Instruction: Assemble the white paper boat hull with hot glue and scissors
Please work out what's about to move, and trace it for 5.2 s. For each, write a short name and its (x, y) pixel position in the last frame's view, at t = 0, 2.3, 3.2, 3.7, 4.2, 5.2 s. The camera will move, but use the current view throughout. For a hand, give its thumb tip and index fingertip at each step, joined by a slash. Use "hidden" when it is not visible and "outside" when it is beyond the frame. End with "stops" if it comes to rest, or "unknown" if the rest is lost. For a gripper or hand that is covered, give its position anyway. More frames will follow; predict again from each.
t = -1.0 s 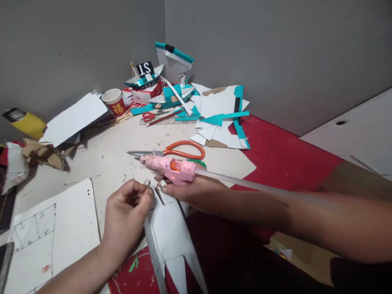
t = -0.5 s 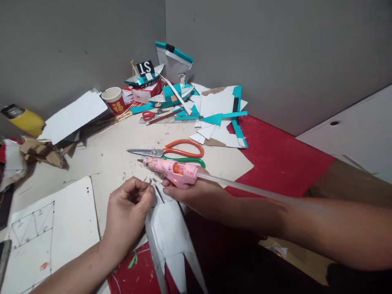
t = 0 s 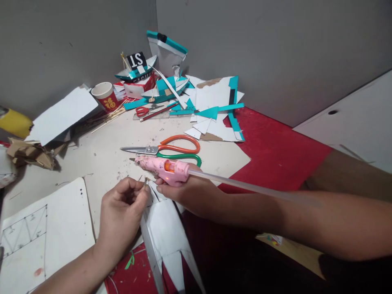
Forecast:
pink hot glue gun: hidden (212, 213) (196, 205) (196, 204) (199, 181) (205, 144)

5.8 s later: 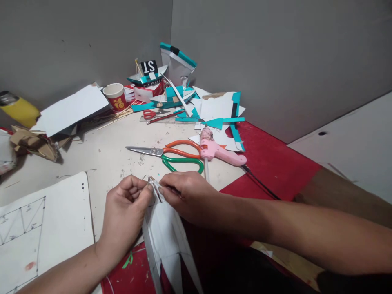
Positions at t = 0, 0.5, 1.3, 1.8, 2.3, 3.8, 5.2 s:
white and teal paper boat hull: (165, 232) (164, 231) (164, 234) (166, 236) (166, 236) (154, 224) (154, 228)
left hand: (154, 185)/(150, 193) (153, 186)/(151, 194) (154, 186)/(150, 195) (157, 188)/(151, 196) (158, 188)/(153, 196) (142, 178)/(137, 184) (137, 176)/(138, 187)
right hand: (161, 188)/(166, 198) (162, 190)/(166, 199) (160, 191)/(160, 195) (162, 187)/(163, 192) (158, 184)/(155, 188) (149, 185)/(161, 199) (146, 191)/(150, 195)

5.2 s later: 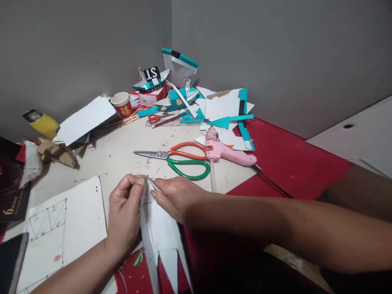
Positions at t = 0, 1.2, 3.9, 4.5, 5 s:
left hand: (143, 180)/(145, 190) (152, 181)/(154, 182) (156, 182)/(159, 164) (155, 183)/(159, 164) (153, 184)/(158, 165)
right hand: (153, 193)/(157, 197) (215, 151)/(217, 143) unknown

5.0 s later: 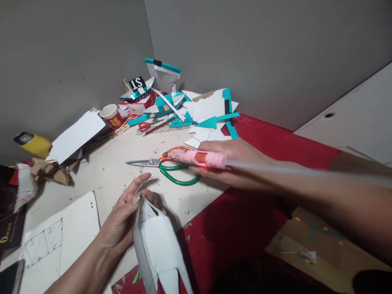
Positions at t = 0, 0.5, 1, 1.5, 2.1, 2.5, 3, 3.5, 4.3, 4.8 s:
white and teal paper boat hull: (157, 244) (157, 247) (154, 249) (154, 247) (155, 246) (154, 244) (155, 232) (159, 232) (161, 238) (163, 237)
left hand: (142, 197)/(148, 175) (141, 198)/(148, 177) (145, 197)/(151, 175) (146, 197)/(151, 176) (143, 196)/(148, 177) (140, 194)/(145, 175) (128, 181)/(142, 181) (147, 195)/(146, 198) (150, 198)/(153, 203) (146, 195)/(153, 197)
right hand: (192, 167)/(187, 163) (199, 156)/(198, 158) (144, 197)/(140, 199) (150, 199)/(146, 203) (144, 182)/(144, 185) (159, 216)/(175, 219) (163, 200)/(173, 206) (153, 196)/(160, 199) (155, 200)/(160, 202) (158, 200)/(159, 200)

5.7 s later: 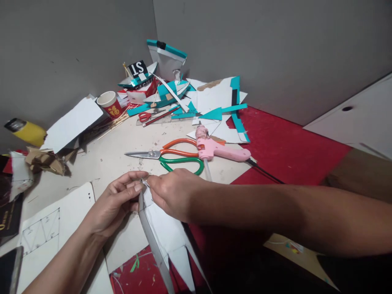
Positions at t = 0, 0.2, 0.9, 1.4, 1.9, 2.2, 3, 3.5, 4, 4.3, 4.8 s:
white and teal paper boat hull: (164, 229) (164, 229) (149, 203) (165, 208) (166, 210) (166, 210) (164, 215) (164, 221) (146, 202) (145, 208) (149, 201)
left hand: (144, 185)/(147, 176) (144, 185)/(145, 180) (118, 170)/(116, 166) (137, 181)/(134, 176) (139, 182)/(136, 178) (139, 182)/(136, 179) (141, 183)/(139, 179) (143, 185)/(140, 181) (112, 172)/(109, 166) (112, 174)/(112, 168) (104, 165)/(111, 156)
right hand: (153, 192)/(152, 188) (153, 193)/(153, 190) (146, 173)/(148, 166) (153, 185)/(158, 186) (154, 187)/(158, 190) (154, 187)/(158, 190) (150, 187)/(155, 189) (151, 190)/(155, 193) (139, 189)/(133, 176) (143, 199)/(131, 188) (152, 186)/(145, 189)

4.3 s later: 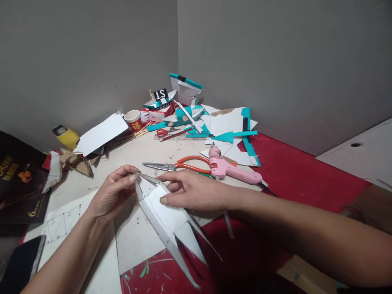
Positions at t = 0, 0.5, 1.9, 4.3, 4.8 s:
pink hot glue gun: (220, 167) (220, 167) (222, 166) (246, 217) (213, 171)
white and teal paper boat hull: (164, 211) (167, 206) (143, 212) (146, 212) (131, 196)
left hand: (139, 176)/(138, 172) (133, 169)/(137, 162) (127, 218)/(132, 208) (142, 224)/(153, 221) (127, 198)/(121, 186)
right hand: (163, 202)/(151, 192) (170, 193)/(164, 194) (239, 179)/(228, 167) (220, 234)/(177, 220) (213, 177)/(213, 174)

